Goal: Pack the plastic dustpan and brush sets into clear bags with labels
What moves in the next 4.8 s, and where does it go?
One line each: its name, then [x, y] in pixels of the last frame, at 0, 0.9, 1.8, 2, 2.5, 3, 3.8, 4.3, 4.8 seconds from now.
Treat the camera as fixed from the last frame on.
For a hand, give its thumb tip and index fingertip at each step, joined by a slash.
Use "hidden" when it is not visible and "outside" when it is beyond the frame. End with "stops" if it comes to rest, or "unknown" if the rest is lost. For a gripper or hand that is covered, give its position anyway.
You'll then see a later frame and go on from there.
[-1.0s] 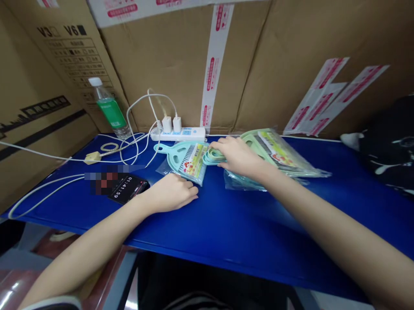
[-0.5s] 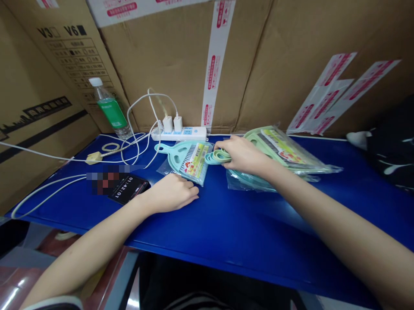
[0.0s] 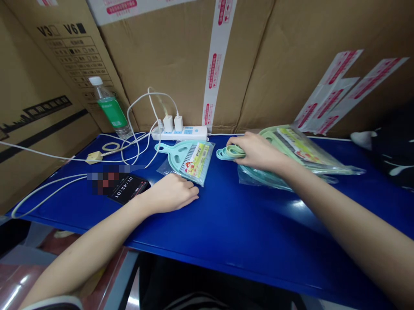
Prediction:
stack of bagged dustpan sets: [285, 161] [292, 164] [299, 156] [304, 157] [332, 154] [325, 157] [313, 161] stops
light blue dustpan: [188, 160] [188, 160] [188, 160] [190, 158] [198, 176] [202, 186] [211, 177] [205, 175] [205, 174]
light blue brush: [190, 159] [190, 159] [190, 159] [192, 155] [200, 173] [204, 184] [210, 175] [204, 172] [204, 172]
yellow paper label: [200, 160] [200, 160] [200, 160] [200, 160] [211, 180] [217, 185] [224, 173] [218, 171] [217, 171]
clear plastic bag: [189, 164] [189, 164] [189, 164] [194, 162] [203, 180] [204, 190] [214, 181] [207, 179] [207, 178]
light green dustpan: [290, 147] [303, 147] [301, 143] [306, 145] [342, 142] [343, 146] [346, 154] stops
green brush with grey bristles: [286, 145] [296, 142] [294, 140] [300, 141] [336, 140] hidden hidden hidden hidden
yellow paper label: [298, 145] [310, 143] [310, 139] [316, 141] [354, 138] hidden hidden hidden hidden
clear plastic bag: [307, 151] [318, 151] [318, 145] [325, 147] [364, 145] [361, 149] [356, 158] stops
left hand: [196, 196]/[186, 198] [197, 194]/[185, 197] [195, 186]/[188, 188] [182, 177]/[191, 173] [206, 208]/[210, 206] [180, 170]/[177, 178] [180, 166]/[180, 173] [178, 163]/[177, 170] [177, 164]/[176, 171]
right hand: [236, 158]/[226, 151] [242, 154]/[235, 144] [238, 157]/[229, 151] [243, 156]/[232, 152] [271, 151]/[257, 146] unknown

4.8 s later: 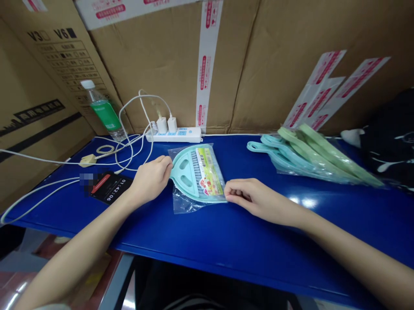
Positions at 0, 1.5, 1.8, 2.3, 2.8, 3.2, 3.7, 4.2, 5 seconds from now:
light blue dustpan: [196, 176] [210, 189] [211, 191] [210, 193] [209, 191] [207, 205] [204, 206] [204, 184] [225, 182]
light blue brush: [195, 173] [208, 187] [209, 188] [208, 190] [207, 188] [206, 201] [201, 202] [202, 183] [219, 179]
yellow paper label: [208, 172] [224, 187] [225, 187] [225, 191] [235, 190] [251, 159] [189, 155] stops
clear plastic bag: [197, 179] [220, 193] [219, 194] [218, 197] [218, 196] [219, 212] [214, 214] [214, 189] [231, 189]
left hand: [168, 166]/[168, 173] [179, 174]/[180, 182] [180, 175]/[180, 182] [181, 174]/[183, 169] [179, 173]/[182, 170] [181, 179]/[182, 180] [177, 179]/[180, 180] [174, 166]/[178, 165] [198, 211]/[214, 204]
right hand: [226, 193]/[234, 203] [226, 176]/[228, 173] [225, 176]/[220, 175] [224, 179]/[215, 170] [229, 182]/[217, 175] [243, 149]/[242, 154] [192, 145]/[181, 139] [227, 178]/[222, 172] [237, 182]/[227, 170]

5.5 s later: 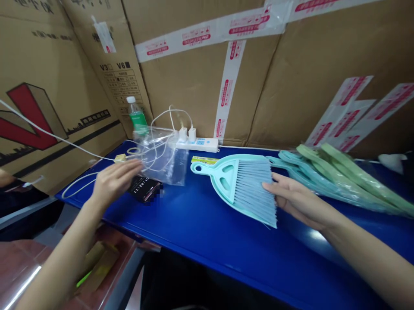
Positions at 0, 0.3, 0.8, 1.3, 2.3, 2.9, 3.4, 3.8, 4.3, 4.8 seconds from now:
light blue dustpan: [239, 184] [233, 190] [231, 197] [236, 195] [239, 151] stops
light blue brush: [236, 183] [231, 188] [231, 193] [241, 189] [262, 188] [260, 190] [266, 196] stops
yellow paper label: [204, 160] [204, 160] [204, 160] [204, 160] [204, 160] [213, 159] [193, 156] stops
clear plastic bag: [160, 157] [151, 156] [138, 156] stops
light green dustpan: [354, 173] [354, 173] [354, 173] [354, 173] [354, 173] [354, 173] [350, 162] [331, 151] [236, 201] [234, 198]
clear plastic bag: [364, 178] [364, 178] [364, 178] [364, 178] [364, 178] [364, 178] [360, 169] [337, 157] [238, 196] [238, 207]
right hand: [254, 184]/[246, 175] [248, 187]/[238, 178] [257, 188]/[249, 175] [229, 213]/[240, 215] [241, 204]/[250, 203] [250, 203]/[252, 199] [339, 158]/[350, 159] [335, 153]/[324, 159] [226, 219]/[222, 226] [258, 187]/[255, 188]

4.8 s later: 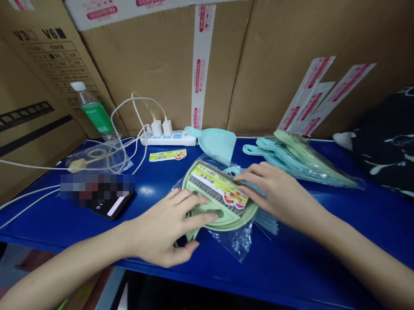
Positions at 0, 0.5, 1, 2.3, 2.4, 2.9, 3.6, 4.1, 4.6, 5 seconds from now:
light green dustpan: [217, 198] [209, 198] [209, 199] [209, 209] [209, 211] [210, 213] [209, 197] [217, 185] [214, 187] [212, 187]
green brush with grey bristles: [212, 196] [203, 195] [203, 196] [203, 201] [203, 204] [203, 208] [203, 191] [212, 181] [209, 182] [208, 183]
yellow paper label: [220, 186] [216, 189] [213, 191] [199, 161] [199, 159] [172, 155] stops
clear plastic bag: [221, 207] [211, 205] [209, 204] [203, 214] [203, 215] [204, 218] [214, 205] [220, 195] [91, 161] [86, 160]
left hand: [196, 240]/[216, 220] [179, 211]/[192, 215] [184, 215]/[195, 215] [180, 222]/[193, 223] [178, 223]/[192, 224] [174, 214]/[185, 204] [176, 193]/[193, 174] [183, 211]/[200, 205] [45, 182]/[68, 170] [119, 185]/[132, 163]
right hand: [240, 183]/[237, 184] [227, 191]/[238, 199] [228, 185]/[231, 195] unknown

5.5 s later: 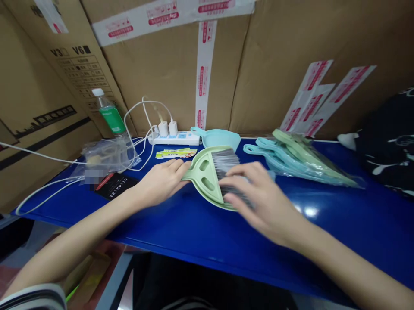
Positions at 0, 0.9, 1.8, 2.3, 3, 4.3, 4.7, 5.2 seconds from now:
light green dustpan: [215, 177] [222, 142] stops
green brush with grey bristles: [215, 174] [245, 179] [248, 173] [267, 217] stops
light green dustpan: [303, 153] [303, 153] [303, 153] [294, 142] [261, 145] [221, 186] [221, 184] [226, 201]
green brush with grey bristles: hidden hidden hidden hidden [261, 142] [213, 182] [214, 181] [215, 196]
yellow paper label: hidden hidden hidden hidden hidden [230, 182] [230, 181] [258, 164]
clear plastic bag: [315, 159] [315, 159] [315, 159] [301, 145] [278, 150] [224, 194] [226, 192] [234, 209]
left hand: [190, 178]/[190, 167] [203, 135]/[207, 130] [196, 132]/[203, 128] [199, 168]/[207, 163] [182, 179]/[191, 168] [186, 188]/[191, 166] [186, 188]/[192, 167] [184, 194]/[196, 173]
right hand: [228, 186]/[220, 184] [228, 191]/[237, 195] [223, 192]/[235, 189] [294, 149]/[296, 146] [255, 160]/[248, 163] [232, 173]/[238, 177] [235, 167]/[231, 171] [252, 156]/[241, 144]

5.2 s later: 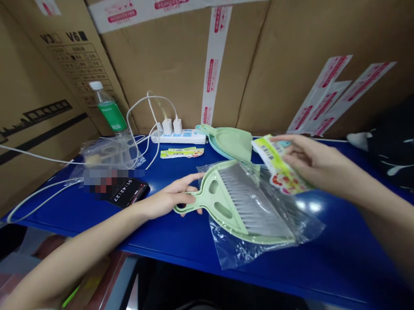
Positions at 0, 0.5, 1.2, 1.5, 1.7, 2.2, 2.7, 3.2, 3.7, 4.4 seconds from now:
light green dustpan: [241, 205] [235, 213] [234, 190] [230, 188] [228, 183] [228, 191] [225, 182] [227, 187] [244, 172] [263, 138]
green brush with grey bristles: [233, 201] [229, 207] [224, 186] [220, 184] [220, 179] [219, 186] [219, 178] [220, 183] [240, 169] [279, 166]
yellow paper label: [278, 165] [186, 150] [186, 151] [186, 151] [186, 151] [186, 151] [186, 151] [186, 151] [186, 151] hidden
clear plastic bag: [256, 215] [250, 222] [239, 202] [235, 196] [232, 187] [219, 190] [88, 145] [102, 151] stops
left hand: [200, 199]/[208, 175] [196, 203]/[210, 181] [191, 181]/[196, 171] [190, 177]/[192, 168] [198, 191]/[198, 162] [172, 209]/[191, 202] [78, 173]/[94, 162] [161, 195]/[164, 169] [211, 181]/[206, 168] [232, 153]/[230, 145]
right hand: [273, 157]/[257, 144] [189, 147]/[178, 143] [249, 161]/[232, 164] [242, 177]/[226, 166] [240, 174]/[230, 163] [244, 180]/[228, 162] [241, 175]/[230, 157] [242, 180]/[226, 162] [248, 195]/[241, 190] [270, 172]/[266, 175]

